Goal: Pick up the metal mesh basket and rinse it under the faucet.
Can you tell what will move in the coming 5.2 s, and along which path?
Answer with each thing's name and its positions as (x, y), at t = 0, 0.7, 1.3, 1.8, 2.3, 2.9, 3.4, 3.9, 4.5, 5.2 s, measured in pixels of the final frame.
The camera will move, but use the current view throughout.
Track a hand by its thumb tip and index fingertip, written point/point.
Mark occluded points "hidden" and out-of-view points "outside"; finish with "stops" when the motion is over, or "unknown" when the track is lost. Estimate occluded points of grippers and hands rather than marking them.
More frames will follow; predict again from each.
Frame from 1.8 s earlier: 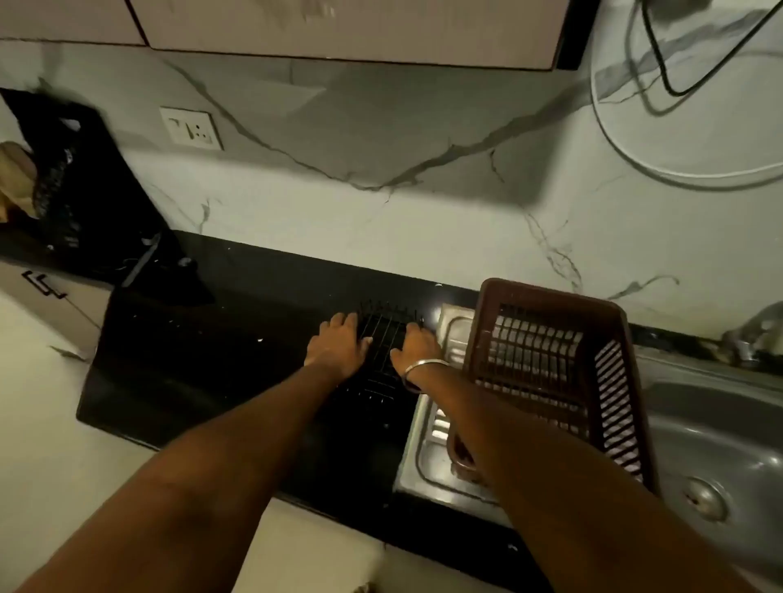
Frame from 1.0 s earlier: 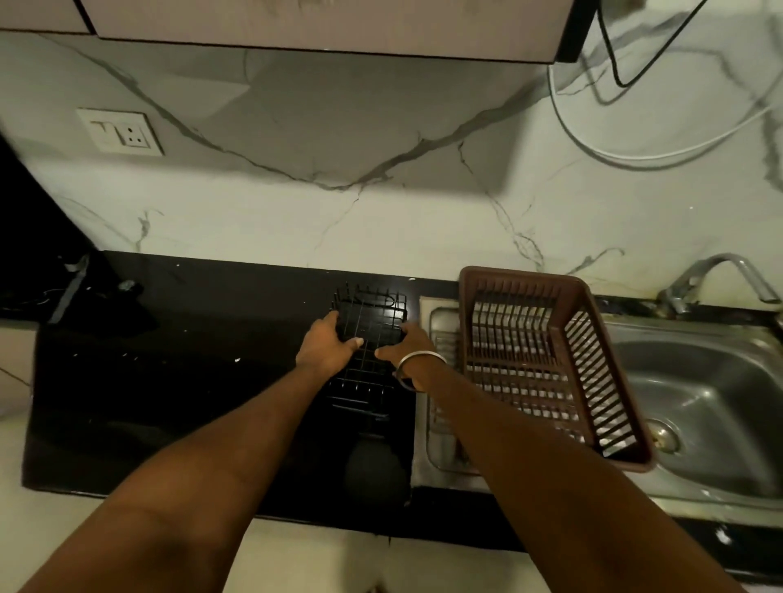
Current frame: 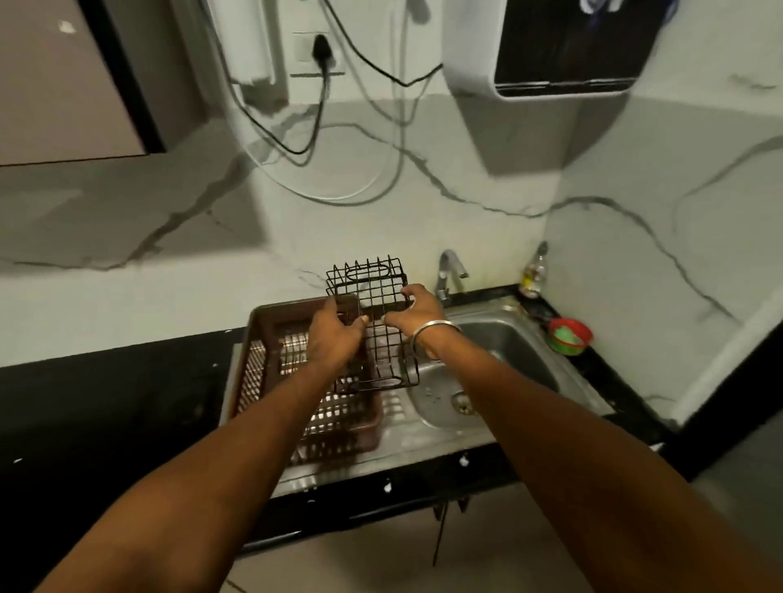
black wire mesh basket: (372, 324) (446, 347) (477, 338) (473, 325) (461, 327) (454, 336) (464, 324) (460, 316) (458, 326) (464, 330)
left hand: (369, 315)/(337, 297) (448, 302)/(437, 343) (461, 315)/(483, 339) (466, 301)/(463, 337) (465, 302)/(451, 342) (450, 316)/(457, 346) (442, 304)/(424, 332) (442, 300)/(443, 308) (432, 306)/(434, 318) (445, 304)/(456, 313)
right hand: (382, 320)/(400, 293) (447, 345)/(441, 320) (473, 326)/(461, 318) (477, 309)/(464, 308) (460, 298)/(456, 291) (448, 307)/(437, 303) (458, 291)/(464, 310) (460, 289)/(466, 303) (460, 294)/(465, 304) (450, 287)/(451, 297)

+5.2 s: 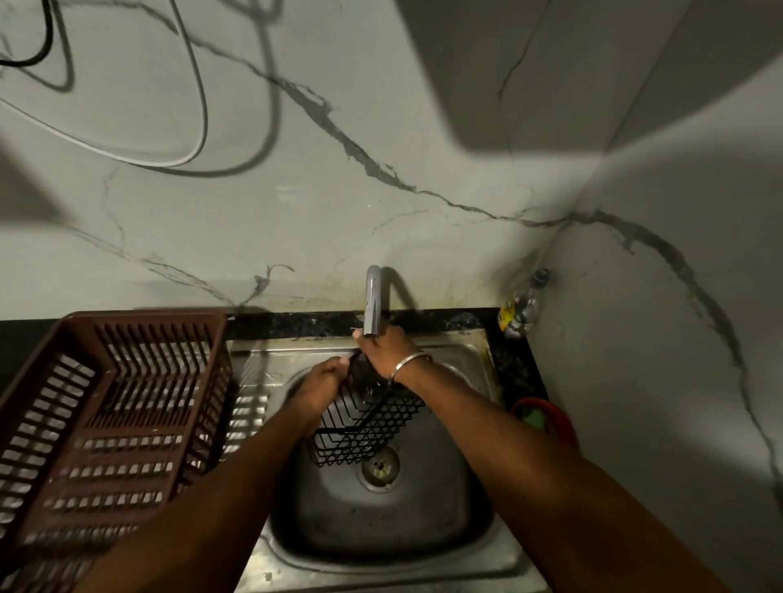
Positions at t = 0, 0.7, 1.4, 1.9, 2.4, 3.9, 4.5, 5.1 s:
black wire mesh basket: (365, 407) (366, 405) (364, 402) (368, 394) (371, 391) (356, 386) (353, 399) (351, 412)
left hand: (346, 357)/(361, 374) (332, 345)/(356, 366) (332, 332)/(336, 359) (339, 329)/(351, 359) (314, 332)/(330, 353) (307, 361)/(311, 379) (299, 388)/(303, 411) (336, 358)/(346, 376)
right hand: (357, 334)/(363, 343) (367, 336)/(382, 357) (375, 336)/(379, 352) (362, 331)/(363, 357) (375, 337)/(377, 357) (364, 365)/(380, 336) (363, 345)/(388, 347) (369, 350)/(372, 338)

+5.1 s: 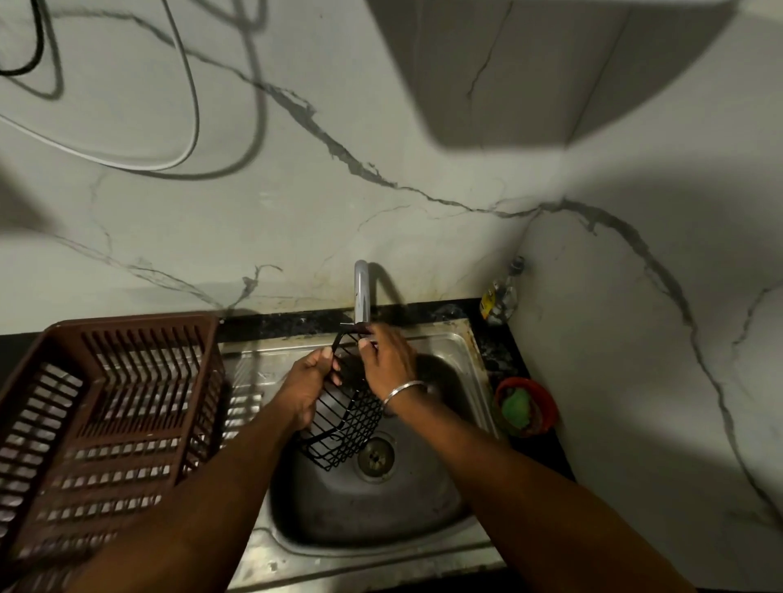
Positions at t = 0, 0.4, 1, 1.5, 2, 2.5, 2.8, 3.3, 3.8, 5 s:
black wire mesh basket: (346, 401) (350, 404) (364, 397) (361, 391) (371, 393) (365, 383) (366, 381) (355, 380) (364, 381) (371, 382)
left hand: (329, 351)/(339, 367) (326, 359)/(338, 375) (331, 336)/(343, 355) (319, 344)/(332, 359) (327, 358)/(344, 369) (310, 360)/(327, 382) (306, 363)/(325, 377) (292, 368)/(297, 391) (339, 376)/(331, 386) (348, 379)/(333, 374)
right hand: (360, 340)/(363, 329) (363, 341)/(359, 331) (345, 336)/(354, 335) (345, 351)/(361, 322) (348, 345)/(362, 335) (350, 357)/(370, 336) (354, 353)/(370, 334) (403, 348)/(419, 360) (407, 337)/(432, 334) (385, 351)/(423, 325)

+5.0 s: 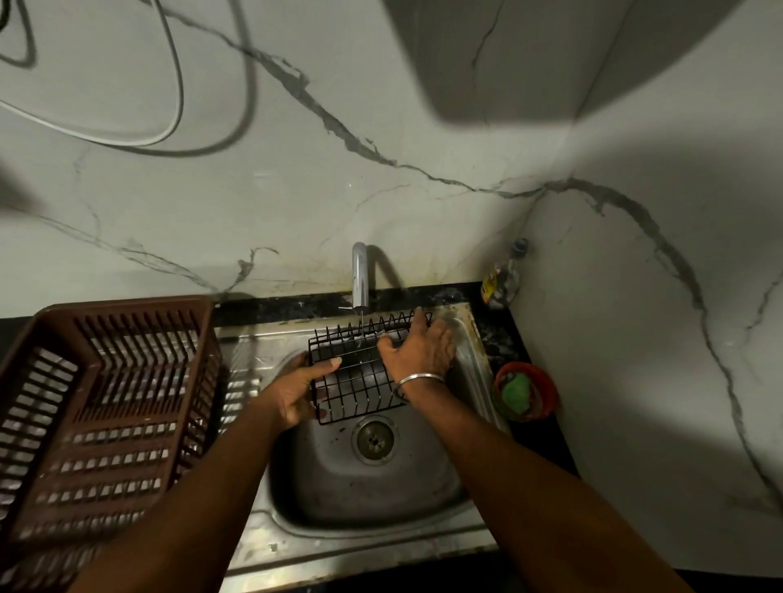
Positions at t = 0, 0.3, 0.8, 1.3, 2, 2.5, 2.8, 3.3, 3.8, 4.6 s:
black wire mesh basket: (369, 367) (370, 366) (369, 365) (374, 363) (364, 361) (359, 359) (352, 362) (353, 364) (365, 364) (360, 374)
left hand: (346, 364)/(332, 358) (341, 354)/(329, 358) (329, 328)/(332, 353) (334, 330)/(341, 357) (314, 329)/(312, 357) (302, 336)/(304, 358) (293, 341)/(290, 362) (295, 343)/(290, 364) (303, 320)/(308, 356) (329, 337)/(333, 369)
right hand: (384, 335)/(423, 309) (383, 337)/(422, 311) (388, 333)/(420, 311) (370, 338)/(386, 312) (352, 343)/(371, 314) (330, 370)/(335, 331) (341, 368)/(352, 328) (347, 379)/(351, 339) (368, 339)/(388, 306) (348, 353)/(371, 353)

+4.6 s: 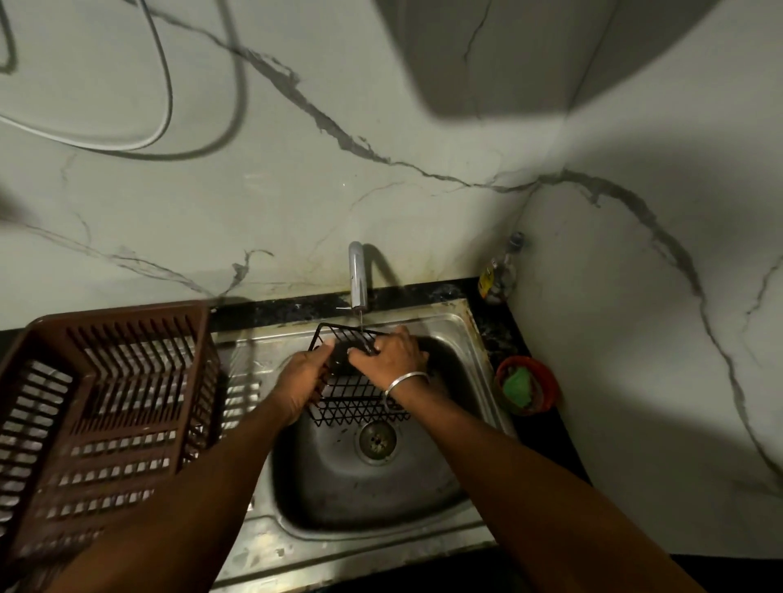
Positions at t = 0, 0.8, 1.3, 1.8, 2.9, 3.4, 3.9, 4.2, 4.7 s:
black wire mesh basket: (361, 374) (379, 362) (371, 360) (362, 359) (347, 369) (361, 372) (360, 366) (369, 363) (376, 363)
left hand: (329, 338)/(333, 370) (343, 355)/(345, 358) (337, 360)/(336, 361) (324, 367)/(327, 360) (305, 380)/(311, 373) (305, 346)/(327, 372) (309, 392)/(319, 366) (324, 402)/(326, 367) (323, 397)/(327, 368)
right hand: (348, 353)/(371, 352) (341, 352)/(360, 321) (368, 333)/(381, 307) (350, 347)/(360, 314) (355, 335)/(373, 317) (370, 355)/(397, 354) (387, 362)/(385, 367) (378, 341)/(365, 344) (356, 355)/(357, 355)

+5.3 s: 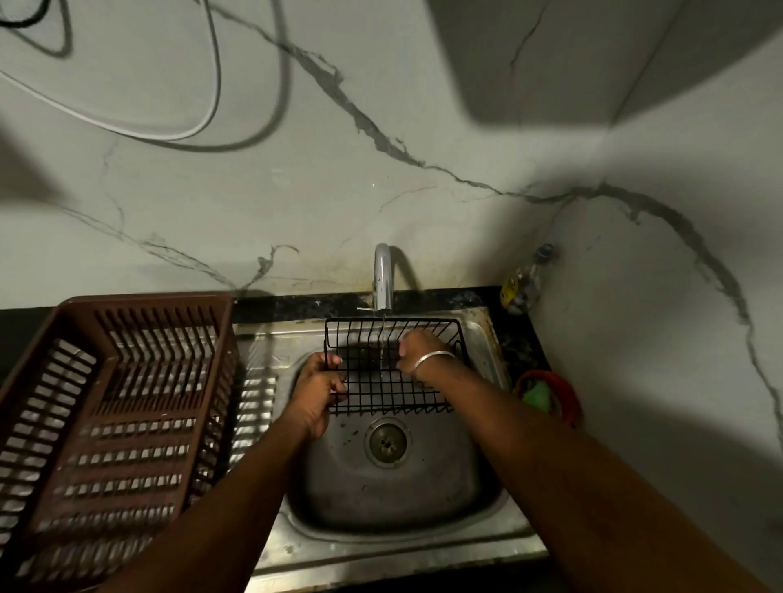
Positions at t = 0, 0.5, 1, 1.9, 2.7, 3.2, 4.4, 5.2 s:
black wire mesh basket: (394, 366) (399, 364) (400, 367) (409, 370) (411, 365) (404, 360) (374, 363) (403, 365)
left hand: (338, 393)/(341, 366) (348, 395)/(348, 368) (349, 388)/(345, 367) (357, 391)/(351, 366) (354, 393)/(357, 361) (346, 391)/(348, 358) (316, 394)/(319, 362) (343, 400)/(346, 368)
right hand: (401, 363)/(402, 355) (389, 335)/(373, 340) (385, 334)/(371, 341) (392, 348)/(384, 355) (368, 354)/(361, 362) (382, 357)/(378, 362) (399, 344)/(402, 346) (368, 349)/(365, 343)

